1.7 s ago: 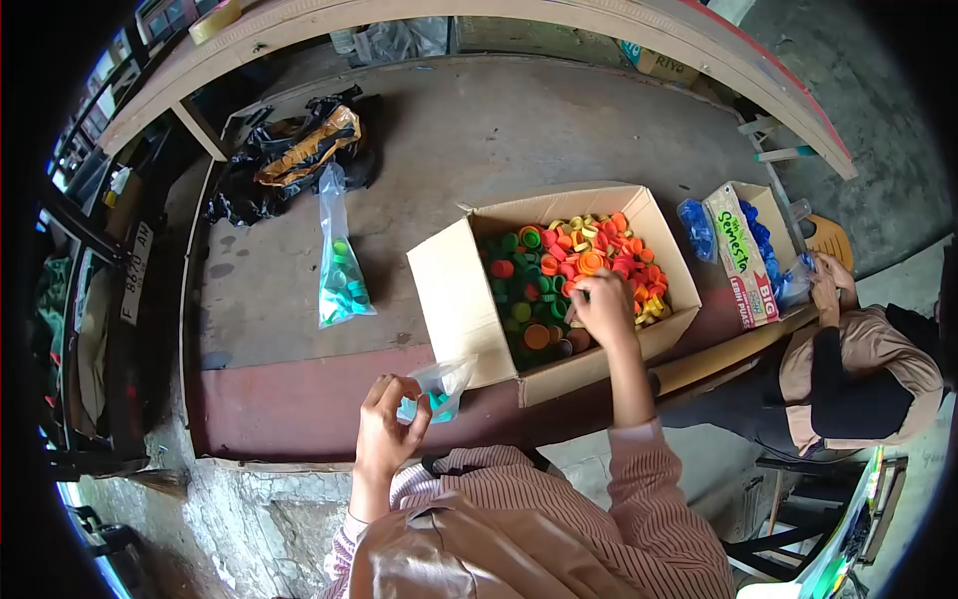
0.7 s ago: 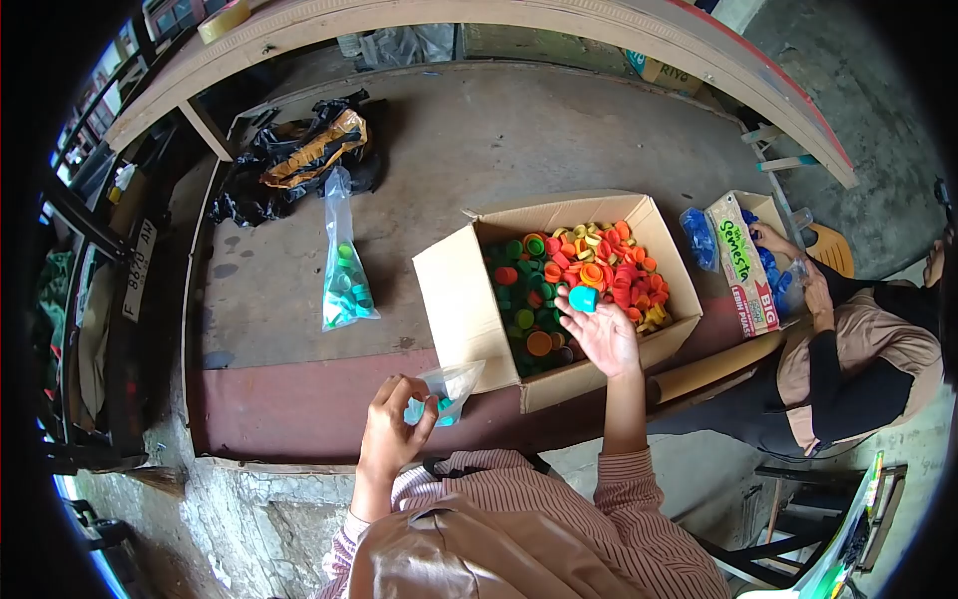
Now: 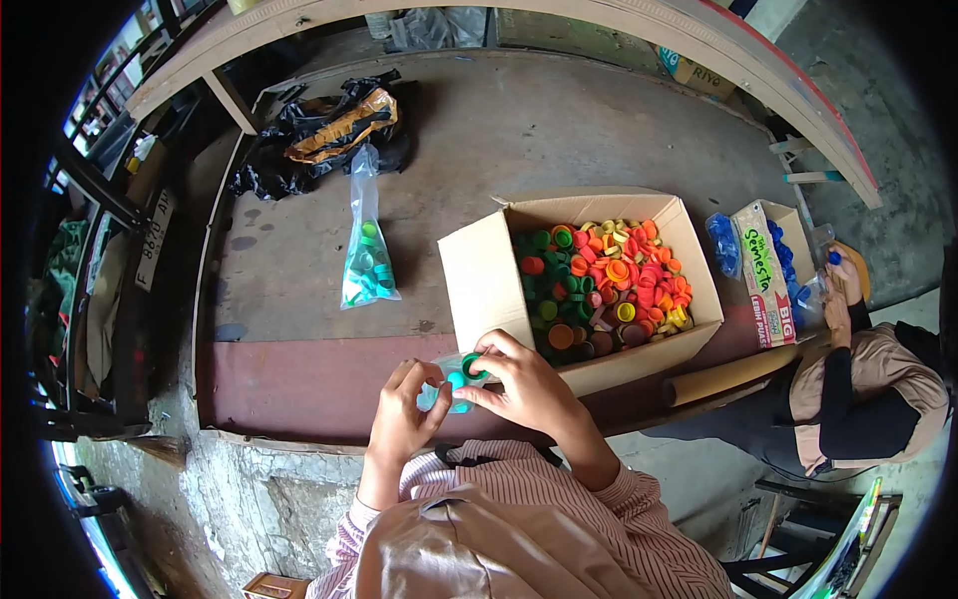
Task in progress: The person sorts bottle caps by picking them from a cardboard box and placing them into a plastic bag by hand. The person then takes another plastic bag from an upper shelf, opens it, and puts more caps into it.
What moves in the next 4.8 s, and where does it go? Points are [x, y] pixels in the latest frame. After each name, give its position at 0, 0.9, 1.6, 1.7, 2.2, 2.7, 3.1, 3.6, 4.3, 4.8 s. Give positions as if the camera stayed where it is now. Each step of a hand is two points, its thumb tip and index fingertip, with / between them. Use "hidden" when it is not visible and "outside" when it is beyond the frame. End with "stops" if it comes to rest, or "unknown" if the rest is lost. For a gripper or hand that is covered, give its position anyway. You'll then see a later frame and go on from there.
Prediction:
teal bottle cap: hidden hidden [569, 296] [574, 301] [457, 377] hidden hidden hidden hidden hidden
green bottle cap: hidden hidden [582, 298] [590, 302] [470, 376] [558, 313] hidden hidden hidden hidden
teal bottle cap: hidden hidden hidden hidden hidden hidden hidden [576, 311] [473, 369] hidden
right hand: [460, 399]/[481, 375] [564, 306]/[579, 304] [564, 311]/[563, 291] [570, 317]/[566, 294] [460, 401]/[468, 364] [544, 322]/[557, 302] [577, 306]/[572, 300] [562, 327]/[571, 315] [490, 375]/[492, 370] [590, 317]/[582, 314]

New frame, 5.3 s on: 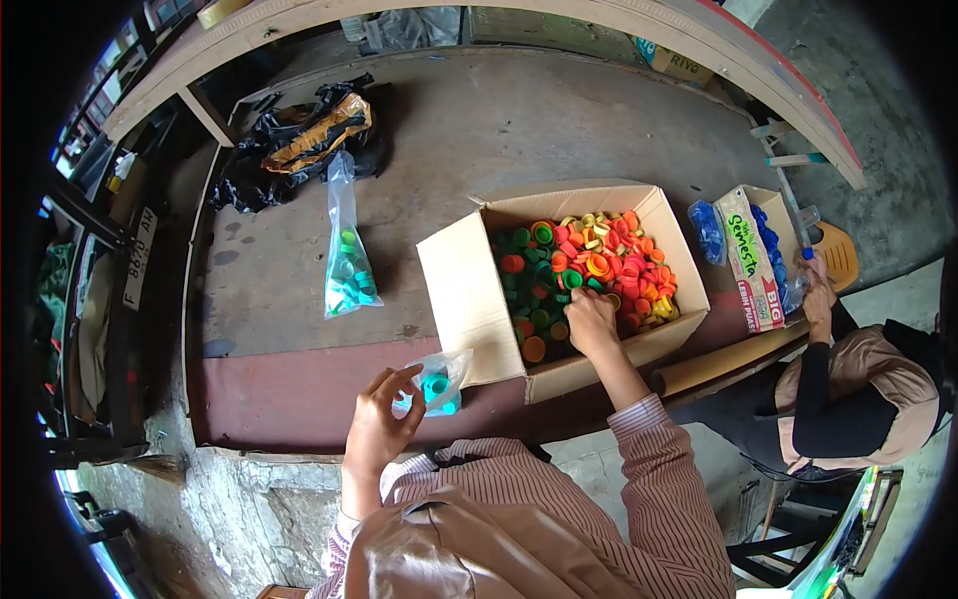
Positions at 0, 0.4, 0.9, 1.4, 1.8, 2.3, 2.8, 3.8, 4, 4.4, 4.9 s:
teal bottle cap: hidden [563, 317] [435, 387] hidden hidden hidden hidden hidden hidden hidden hidden
right hand: [580, 326]/[574, 317] [575, 319]/[561, 298] [444, 403]/[455, 390] [590, 328]/[594, 321] [593, 317]/[603, 309] [603, 315]/[602, 306] [592, 337]/[588, 321] [476, 369]/[484, 336] [574, 316]/[571, 306] [588, 294]/[594, 288] [571, 331]/[586, 324]

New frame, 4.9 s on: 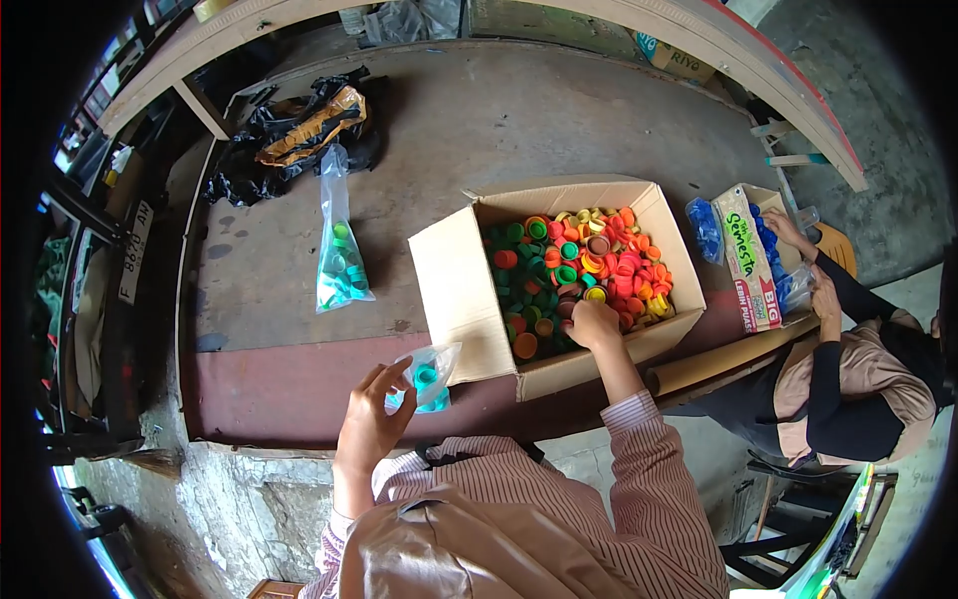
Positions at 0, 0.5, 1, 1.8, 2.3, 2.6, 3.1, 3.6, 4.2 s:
turquoise bottle cap: hidden hidden hidden [466, 357] [418, 380] [419, 380] [420, 380] [421, 381] hidden
right hand: [564, 328]/[580, 321] [566, 333]/[564, 313] [567, 329]/[563, 311] [473, 371]/[486, 347] [468, 363]/[469, 337] [574, 321]/[571, 309] [559, 335]/[560, 316] [559, 333]/[555, 312] [532, 352]/[512, 324]

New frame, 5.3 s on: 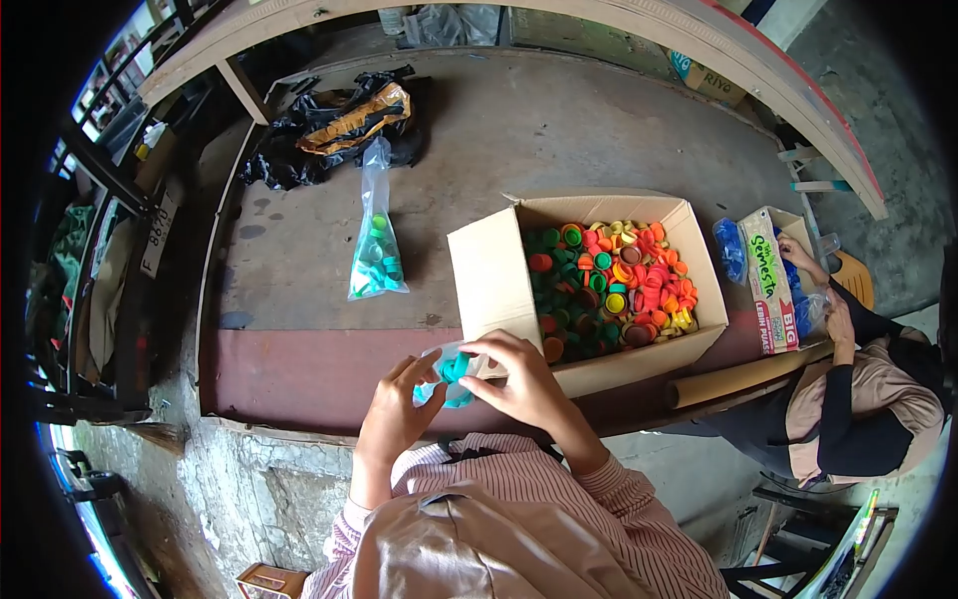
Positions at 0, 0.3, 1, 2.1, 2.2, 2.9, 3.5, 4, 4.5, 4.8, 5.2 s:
teal bottle cap: hidden hidden hidden [494, 357] [455, 370] hidden hidden hidden hidden hidden hidden
teal bottle cap: hidden hidden hidden hidden hidden hidden [583, 320] [452, 365] hidden hidden hidden
right hand: [467, 382]/[465, 345] [549, 319]/[545, 307] [577, 340]/[582, 329] [502, 369]/[512, 348] [462, 386]/[470, 359] [576, 316]/[578, 306] [578, 338]/[583, 308] [474, 378]/[478, 338] [606, 321]/[602, 309] [607, 319]/[606, 304] [609, 319]/[613, 308]

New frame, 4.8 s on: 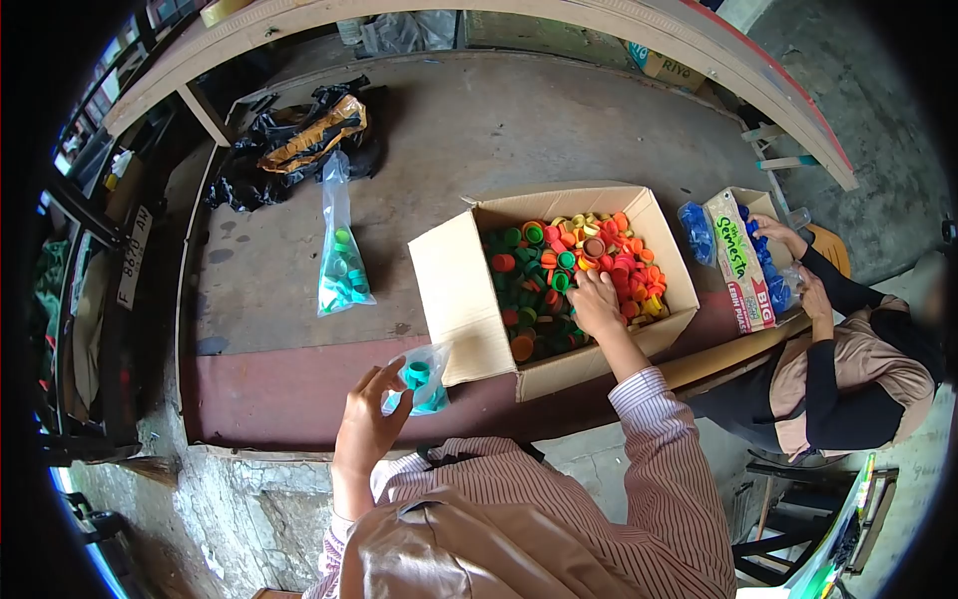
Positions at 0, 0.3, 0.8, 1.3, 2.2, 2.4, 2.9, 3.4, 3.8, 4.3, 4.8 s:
teal bottle cap: hidden [574, 309] [544, 328] [415, 373] hidden hidden hidden hidden hidden hidden hidden
teal bottle cap: hidden hidden hidden hidden hidden [557, 305] [414, 383] hidden hidden hidden hidden
right hand: [575, 313]/[573, 298] [577, 312]/[580, 301] [547, 347]/[560, 284] [461, 353]/[467, 339] [564, 305]/[559, 296] [562, 314]/[564, 296] [411, 396]/[417, 370] [580, 283]/[576, 275] [573, 277]/[562, 260] [570, 294]/[571, 270] [570, 299]/[570, 276]

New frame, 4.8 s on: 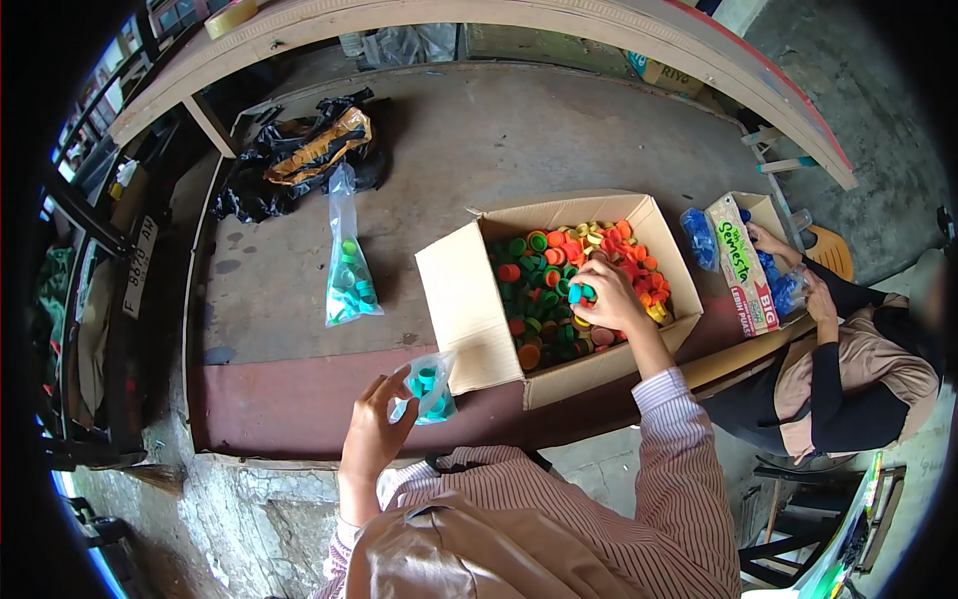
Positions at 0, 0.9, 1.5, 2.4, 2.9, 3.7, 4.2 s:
right hand: [576, 307]/[575, 285] [574, 288]/[564, 277] [543, 313]/[538, 303] [573, 294]/[554, 293] [551, 306]/[560, 294] [530, 310]/[532, 312] [541, 321]/[550, 309]

